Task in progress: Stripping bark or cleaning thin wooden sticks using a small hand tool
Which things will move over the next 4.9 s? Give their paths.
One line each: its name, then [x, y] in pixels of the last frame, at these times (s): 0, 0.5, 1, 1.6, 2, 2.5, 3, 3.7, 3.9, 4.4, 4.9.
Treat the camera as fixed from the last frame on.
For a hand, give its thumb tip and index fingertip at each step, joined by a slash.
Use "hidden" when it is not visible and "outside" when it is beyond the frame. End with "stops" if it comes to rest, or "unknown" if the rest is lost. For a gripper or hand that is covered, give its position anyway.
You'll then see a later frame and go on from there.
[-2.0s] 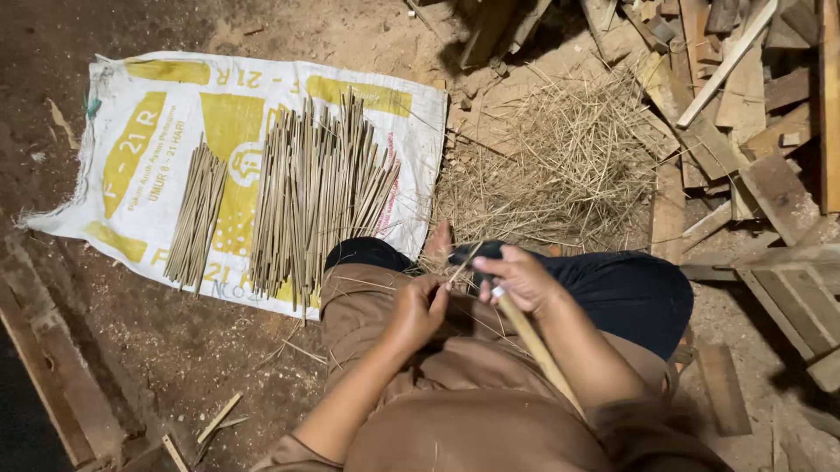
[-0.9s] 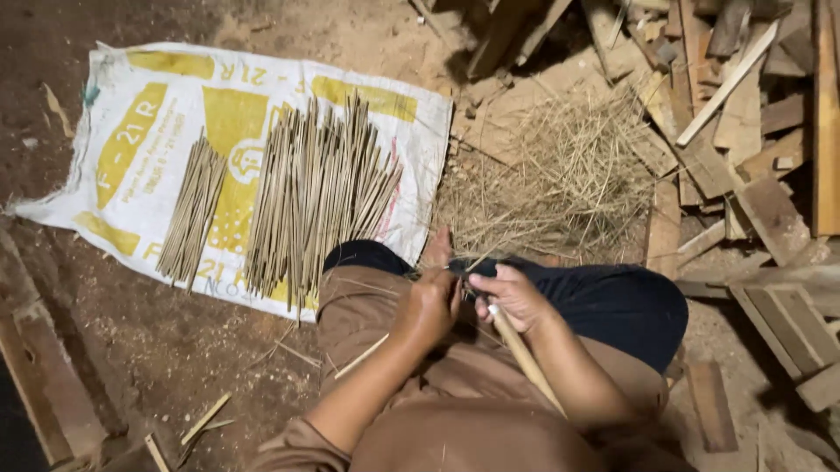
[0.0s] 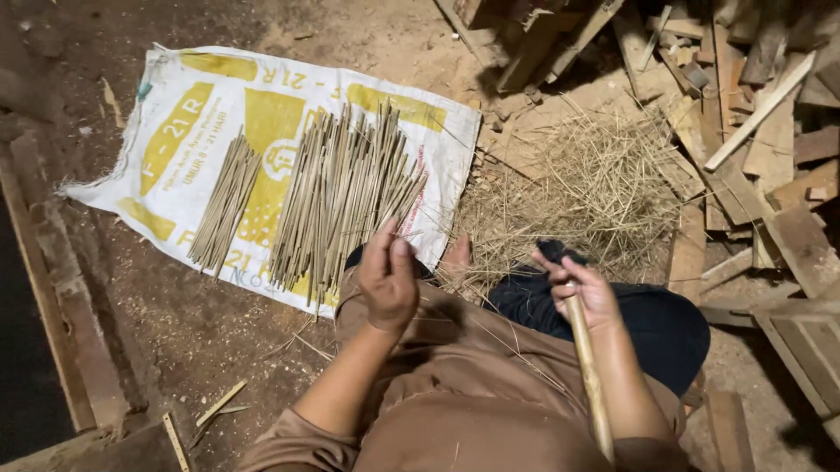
knife with long wooden handle: [581, 341] [529, 328] [566, 341] [595, 334] [579, 342] [586, 338] [586, 330] [512, 361] [574, 338] [580, 336] [572, 332]
thin bamboo stick: [396, 233] [411, 262] [498, 261] [487, 279] [489, 280] [496, 279] [495, 281] [487, 283] [488, 290] [496, 281] [494, 280]
left hand: [401, 244]/[403, 224] [412, 258]/[424, 257] [460, 303]/[451, 261] [446, 311]/[441, 309] [452, 311]/[448, 310] [460, 310]/[459, 308] [455, 316]/[453, 321] [455, 316]/[457, 319] [455, 319]/[460, 323] [457, 318]/[470, 314] [458, 313]/[473, 312]
right hand: [562, 259]/[555, 258] [510, 251]/[484, 252] [537, 258]/[537, 252] [569, 233]/[572, 230] [547, 251]/[553, 249] [551, 238]/[557, 238] [556, 230]/[560, 231] [472, 312]/[474, 304] [540, 249]/[544, 245] [545, 237]/[553, 230] [531, 241]/[534, 239]

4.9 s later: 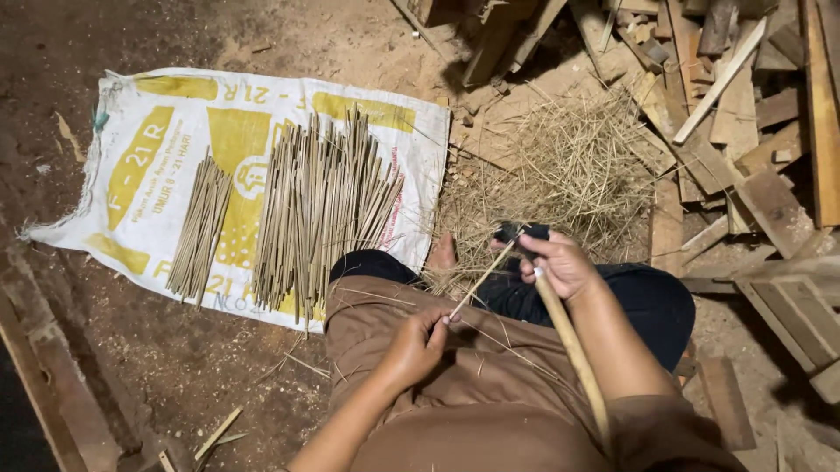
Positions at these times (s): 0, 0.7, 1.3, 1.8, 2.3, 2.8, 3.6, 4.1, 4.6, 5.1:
knife with long wooden handle: [563, 325] [541, 339] [532, 333] [533, 342] [556, 333] [539, 328] [537, 303] [425, 251] [356, 226] [360, 214]
thin bamboo stick: [480, 281] [474, 287] [442, 298] [434, 311] [409, 335] [445, 289] [411, 303] [334, 261] [237, 249] [228, 255]
left hand: [448, 318]/[463, 315] [440, 317]/[456, 320] [456, 301]/[457, 300] [454, 302]/[452, 301] [450, 309]/[446, 309] [414, 329]/[416, 324] [354, 359]/[356, 353] [298, 325]/[297, 318] [216, 307]/[220, 306] [216, 282]/[219, 284]
right hand: [514, 238]/[517, 235] [499, 274]/[500, 271] [489, 263]/[490, 262] [488, 275]/[495, 265] [515, 252]/[519, 251] [496, 253]/[503, 251] [493, 227]/[496, 224] [369, 209]/[370, 203] [288, 188]/[292, 185] [298, 190]/[299, 187]

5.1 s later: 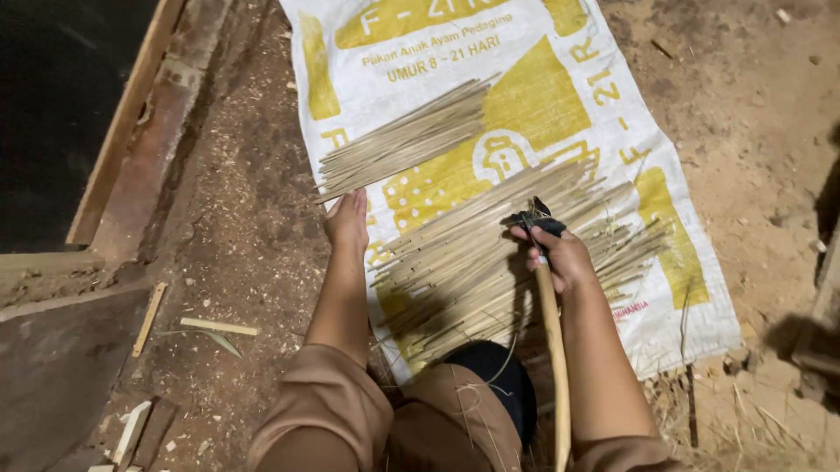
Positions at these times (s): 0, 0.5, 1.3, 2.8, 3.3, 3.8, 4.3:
knife with long wooden handle: [553, 328] outside outside outside outside outside outside
thin bamboo stick: hidden hidden [558, 395] outside outside outside outside
left hand: [353, 191]/[351, 189] [485, 271]/[480, 252] [525, 453]/[536, 455] outside outside outside outside
right hand: [527, 231]/[528, 225] [624, 462]/[597, 443] outside outside outside outside outside

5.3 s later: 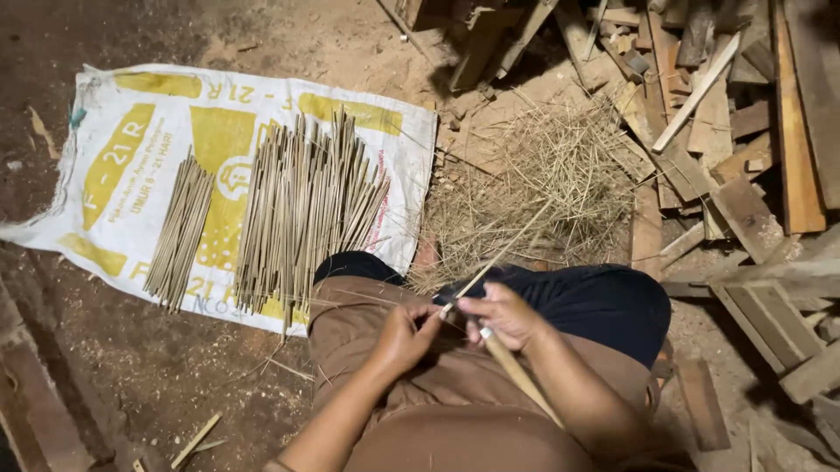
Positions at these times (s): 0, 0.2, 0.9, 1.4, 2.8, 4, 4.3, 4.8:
knife with long wooden handle: [505, 359] [618, 306] [569, 318] [600, 313] [520, 331] [520, 341] [550, 336] [488, 348]
thin bamboo stick: [495, 260] [500, 271] [490, 256] [485, 259] [393, 333] [306, 315] [436, 269] [443, 283]
left hand: [444, 314]/[450, 311] [429, 325]/[436, 320] [435, 311]/[433, 308] [426, 312]/[425, 304] [437, 302]/[434, 299] [368, 280]/[374, 276] [329, 296]/[349, 278] [427, 304]/[424, 301]
right hand: [461, 298]/[469, 290] [587, 183]/[591, 184] [548, 223]/[554, 226] [575, 208]/[577, 211] [474, 265]/[480, 259] [494, 248]/[463, 267] [516, 252]/[513, 253] [441, 293]/[445, 294]

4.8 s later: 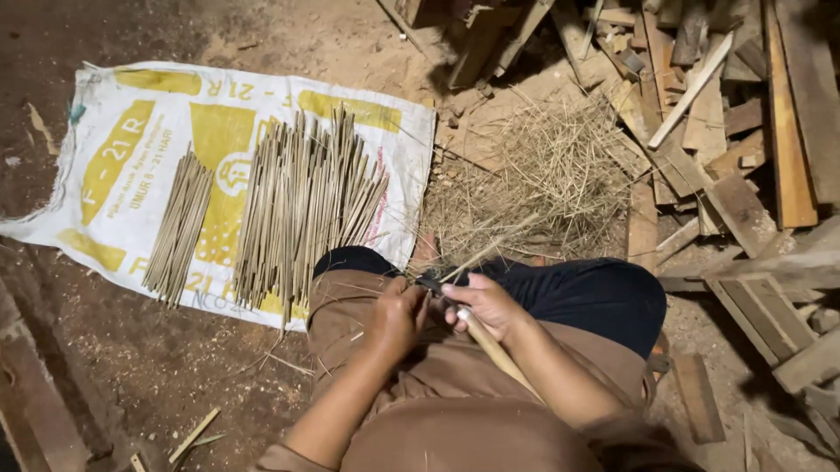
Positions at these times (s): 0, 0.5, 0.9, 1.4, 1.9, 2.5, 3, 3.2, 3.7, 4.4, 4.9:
knife with long wooden handle: [488, 344] [499, 346] [525, 329] [497, 348] [512, 339] [566, 308] [597, 310] [507, 346] [507, 340] [569, 311] [549, 309]
thin bamboo stick: [444, 279] [467, 269] [464, 271] [466, 273] [464, 271] [480, 265] [461, 271] [462, 267] [449, 285] [463, 273] [477, 253]
left hand: [428, 300]/[425, 297] [431, 306]/[428, 306] [426, 312]/[427, 312] [424, 320]/[437, 298] [426, 316]/[437, 312] [440, 308]/[444, 304] [421, 322]/[420, 323] [428, 313]/[425, 315] [424, 319]/[434, 304] [416, 325]/[430, 308] [429, 309]/[443, 297]
right hand: [442, 289]/[446, 290] [454, 288]/[463, 285] [486, 244]/[488, 242] [452, 296]/[455, 296] [466, 281]/[483, 267] [531, 216]/[534, 212] [578, 196]/[557, 193] [460, 289]/[465, 275] [463, 277]/[470, 272] [540, 209]/[539, 225] [511, 218]/[517, 218]

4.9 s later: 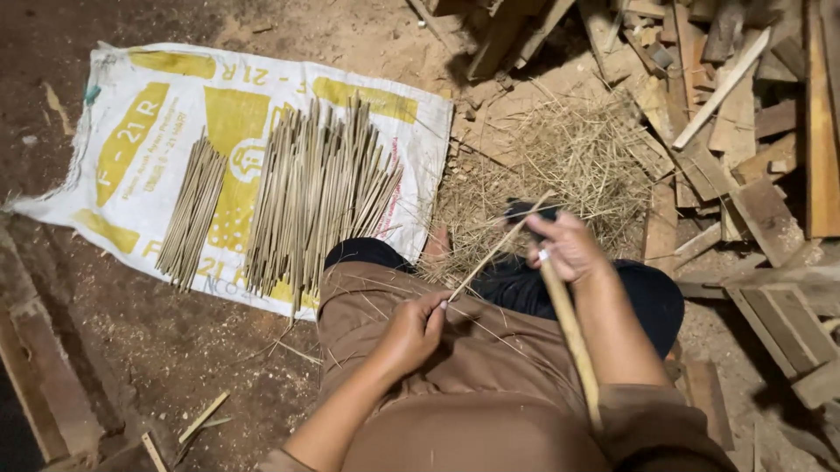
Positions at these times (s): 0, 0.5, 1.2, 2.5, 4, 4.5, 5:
knife with long wooden handle: [564, 312] [594, 298] [510, 342] [526, 338] [553, 328] [590, 317] [541, 325]
thin bamboo stick: [493, 253] [494, 255] [428, 310] [395, 327] [481, 271] [478, 264] [449, 278]
left hand: [442, 308]/[457, 296] [438, 311]/[450, 305] [450, 293]/[452, 294] [449, 300]/[444, 301] [451, 308]/[451, 309] [428, 313]/[426, 315] [401, 321]/[401, 317]
right hand: [529, 217]/[535, 218] [564, 189]/[563, 188] [460, 280]/[467, 278] [478, 276]/[483, 272] [496, 238]/[503, 244] [561, 221]/[566, 222] [488, 254]/[488, 248]

